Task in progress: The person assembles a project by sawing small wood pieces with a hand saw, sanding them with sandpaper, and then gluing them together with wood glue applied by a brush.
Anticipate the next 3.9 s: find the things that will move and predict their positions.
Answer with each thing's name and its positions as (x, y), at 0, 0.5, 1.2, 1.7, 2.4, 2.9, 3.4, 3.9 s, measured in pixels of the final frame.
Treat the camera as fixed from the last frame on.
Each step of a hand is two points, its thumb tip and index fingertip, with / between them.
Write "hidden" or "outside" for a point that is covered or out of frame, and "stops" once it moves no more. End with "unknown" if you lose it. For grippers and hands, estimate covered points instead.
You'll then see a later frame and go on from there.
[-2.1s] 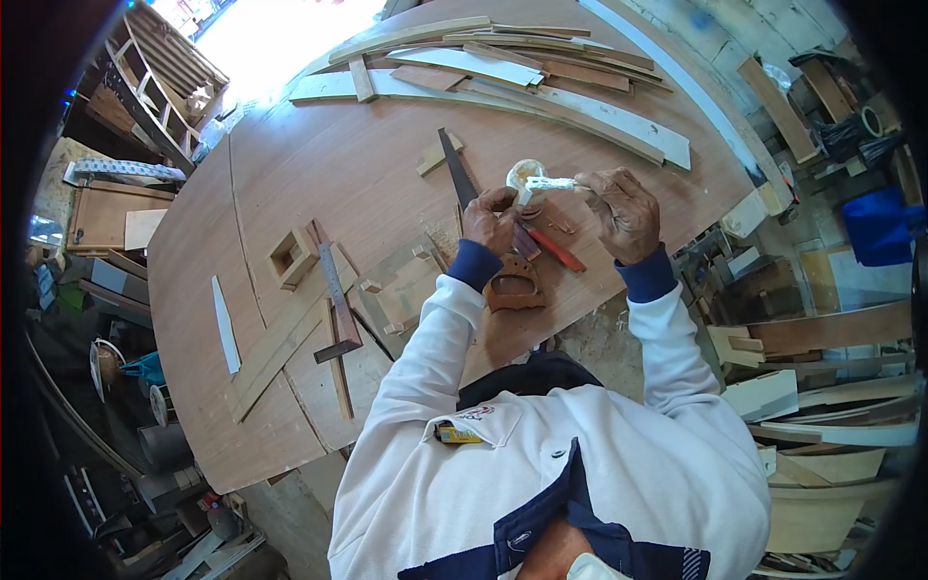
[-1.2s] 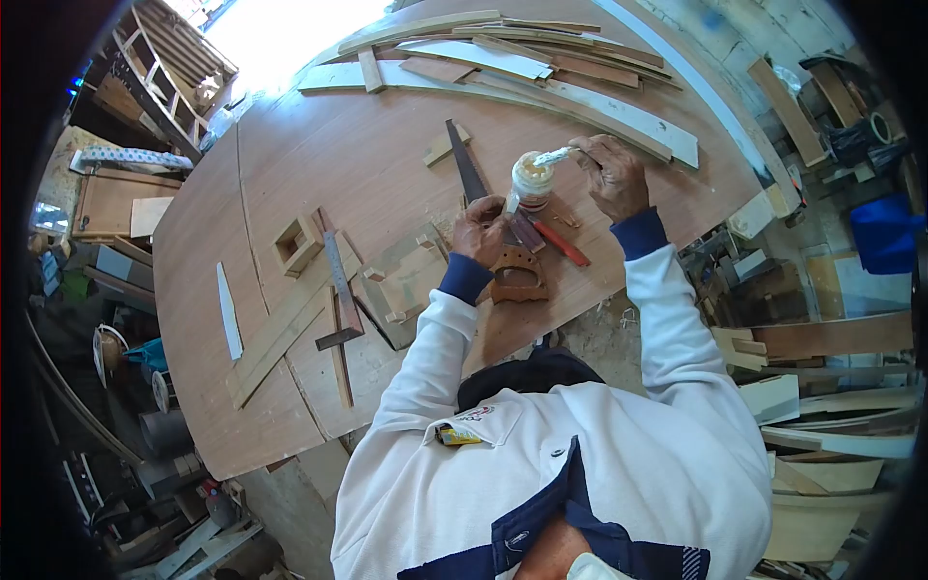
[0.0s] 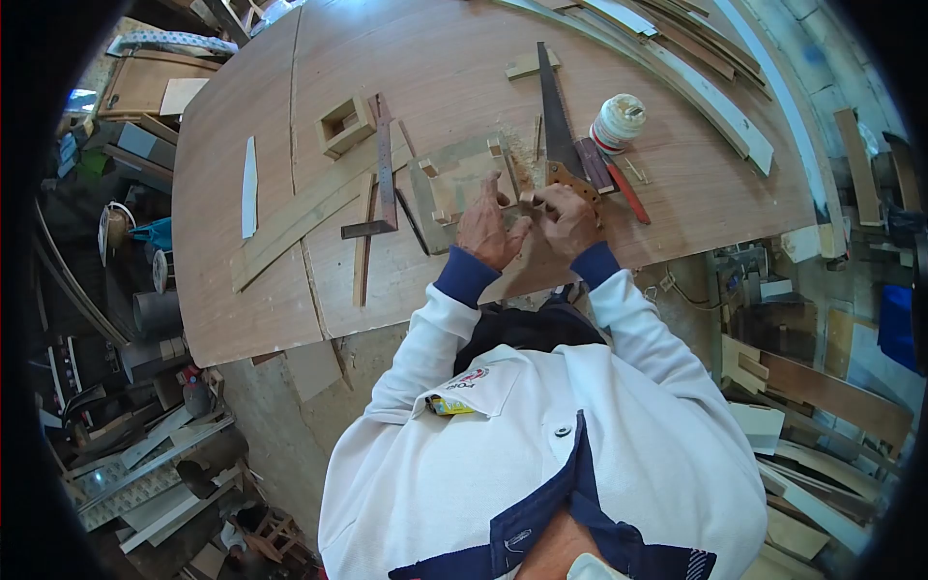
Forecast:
small wooden leg block: (528, 202) (513, 191) (508, 195) stops
left hand: (516, 222)/(494, 177) (506, 244)/(495, 207) (502, 235)/(496, 201) (504, 208)/(488, 178) (502, 207)/(485, 177) (503, 207)/(487, 176) (493, 214)/(480, 176) (423, 238)/(418, 203)
right hand: (532, 217)/(528, 200) (520, 197)/(518, 181) (522, 203)/(514, 181) (527, 212)/(525, 183) (527, 210)/(526, 183) (527, 209)/(525, 184) (532, 206)/(526, 182) (536, 173)/(530, 154)

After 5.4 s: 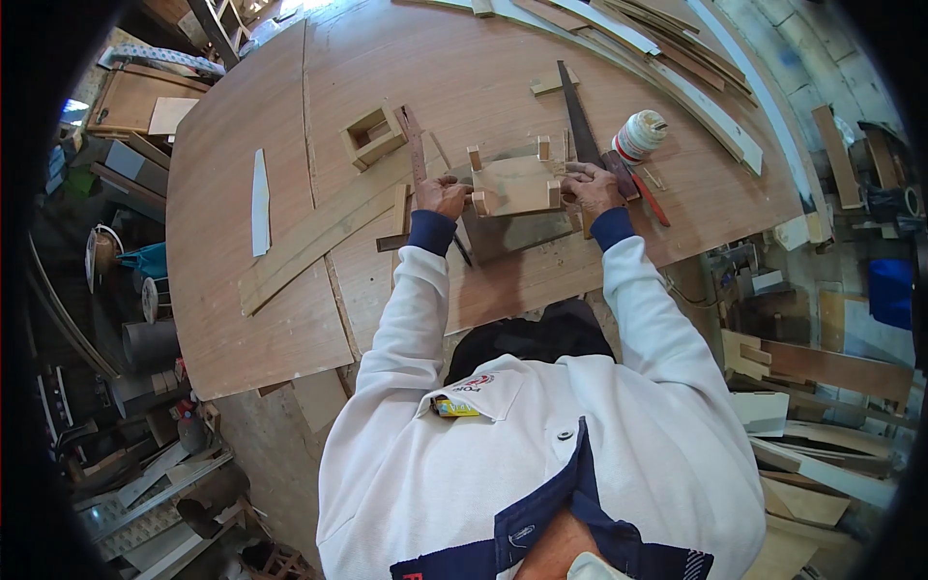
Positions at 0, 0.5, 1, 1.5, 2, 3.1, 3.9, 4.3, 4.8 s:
small wooden leg block: (554, 193) (535, 156) (507, 119) (496, 107) stops
small wooden panel with corner legs: (515, 184) (496, 151) (473, 118) (464, 110) stops
left hand: (463, 184)/(459, 179) (443, 152)/(441, 146) (434, 134)/(432, 133) (416, 116)/(412, 116) (495, 122)/(487, 100) (491, 128)/(484, 110) (493, 122)/(489, 109) (486, 125)/(473, 102) (483, 145)/(480, 136)
right hand: (559, 180)/(565, 166) (541, 146)/(544, 132) (508, 103)/(509, 95) (504, 100)/(499, 89) (516, 106)/(509, 92) (516, 112)/(510, 97) (515, 117)/(508, 100) (516, 101)/(513, 89) (509, 96)/(506, 90)

